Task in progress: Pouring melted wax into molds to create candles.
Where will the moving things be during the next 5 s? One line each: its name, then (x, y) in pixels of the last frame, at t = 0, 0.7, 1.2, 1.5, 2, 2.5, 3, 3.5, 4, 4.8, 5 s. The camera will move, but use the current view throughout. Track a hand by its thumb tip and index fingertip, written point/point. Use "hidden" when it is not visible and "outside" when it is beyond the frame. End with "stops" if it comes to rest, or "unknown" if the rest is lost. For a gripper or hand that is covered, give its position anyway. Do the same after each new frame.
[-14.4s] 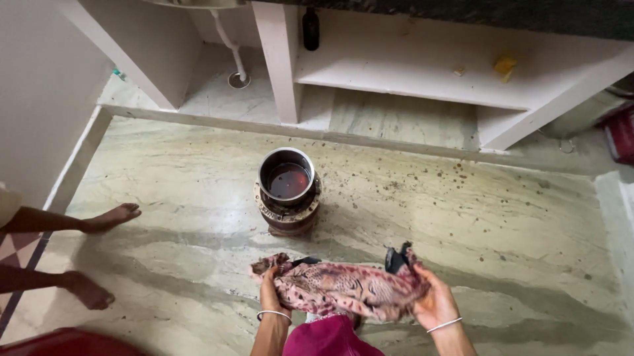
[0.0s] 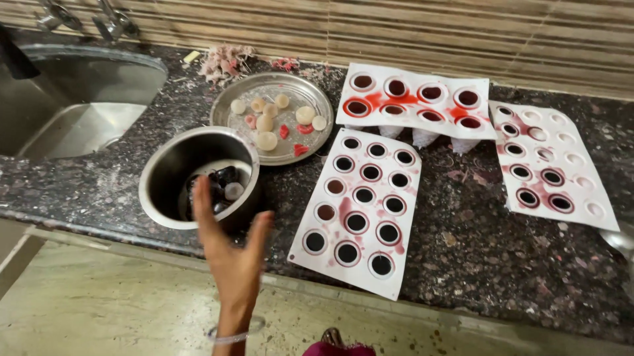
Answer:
left hand: (276, 213)/(209, 180) outside outside outside outside outside outside outside outside outside outside

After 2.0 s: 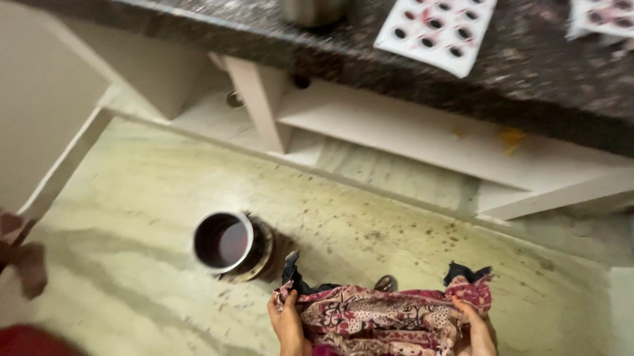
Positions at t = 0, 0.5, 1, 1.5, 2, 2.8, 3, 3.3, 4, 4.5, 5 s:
pink patterned cloth: (381, 314) (315, 347) (255, 312) (229, 290) (221, 289) (236, 286) (235, 287) (232, 286) (234, 285) (242, 277) (414, 275)
steel pot of melted wax: (226, 243) (226, 243) (226, 243) (226, 243) (226, 243) (217, 242) (218, 243) (216, 242) (216, 242) (225, 229) (409, 207)
left hand: (294, 291)/(280, 288) (230, 350)/(225, 351) (166, 342)/(164, 345) (154, 314)/(151, 322) (167, 283)/(158, 286) (200, 266)/(182, 259) (184, 268)/(185, 263) (200, 275)/(185, 262) (198, 265)/(190, 270) (204, 252)/(195, 252) (364, 220)/(341, 203)
right hand: (456, 300)/(456, 297) (382, 309)/(395, 291) (311, 258)/(324, 239) (279, 254)/(285, 229) (248, 245)/(255, 223) (248, 242)/(257, 230) (249, 243)/(257, 232) (248, 243)/(255, 229) (251, 244)/(258, 231) (263, 232)/(271, 222) (453, 228)/(460, 222)

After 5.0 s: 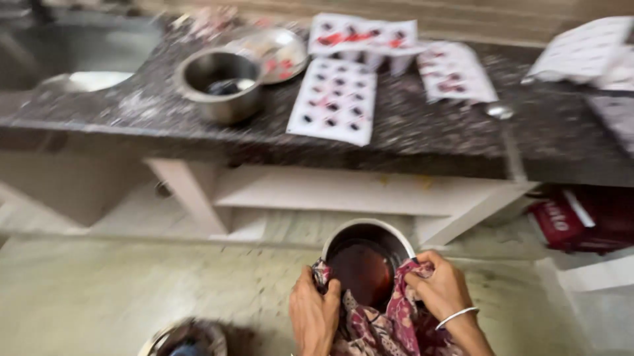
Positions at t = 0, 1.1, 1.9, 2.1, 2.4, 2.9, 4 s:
pink patterned cloth: (386, 324) (462, 131) (449, 120) (449, 118) (452, 129) (444, 169) (437, 208)
steel pot of melted wax: (368, 262) (445, 88) (436, 82) stops
large steel serving spoon: (508, 138) (508, 138) (508, 138) (508, 138) (508, 138) (508, 138) (527, 151)
left hand: (333, 281)/(309, 269) (424, 83)/(403, 88) (412, 77)/(396, 89) (410, 77)/(394, 87) (399, 104)/(387, 107) (395, 204)/(389, 199) (421, 212)/(420, 202)
right hand: (408, 272)/(414, 265) (482, 96)/(510, 67) (481, 86)/(498, 67) (490, 88)/(506, 73) (511, 100)/(528, 86) (496, 133)/(510, 111) (567, 187)/(577, 145)

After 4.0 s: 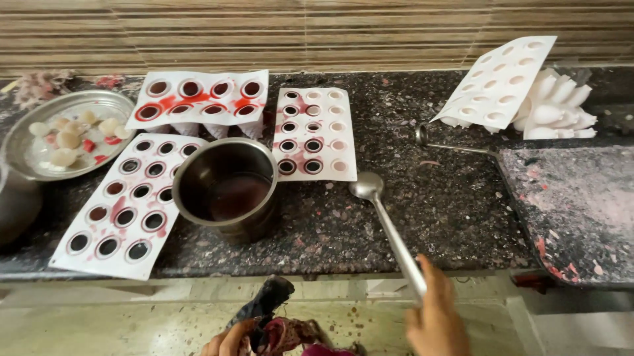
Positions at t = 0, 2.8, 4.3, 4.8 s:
pink patterned cloth: (272, 326) (285, 258) (277, 270) (275, 270)
large steel serving spoon: (393, 235) (432, 150) hidden hidden
small steel ladle: (453, 146) (335, 110) (246, 131) (245, 117)
left hand: (248, 336)/(247, 324) (298, 266)/(278, 242) (291, 258)/(284, 252) (288, 253)/(281, 250)
right hand: (413, 310)/(426, 251) (366, 88)/(368, 76) (259, 118)/(257, 106) (262, 84)/(260, 72)

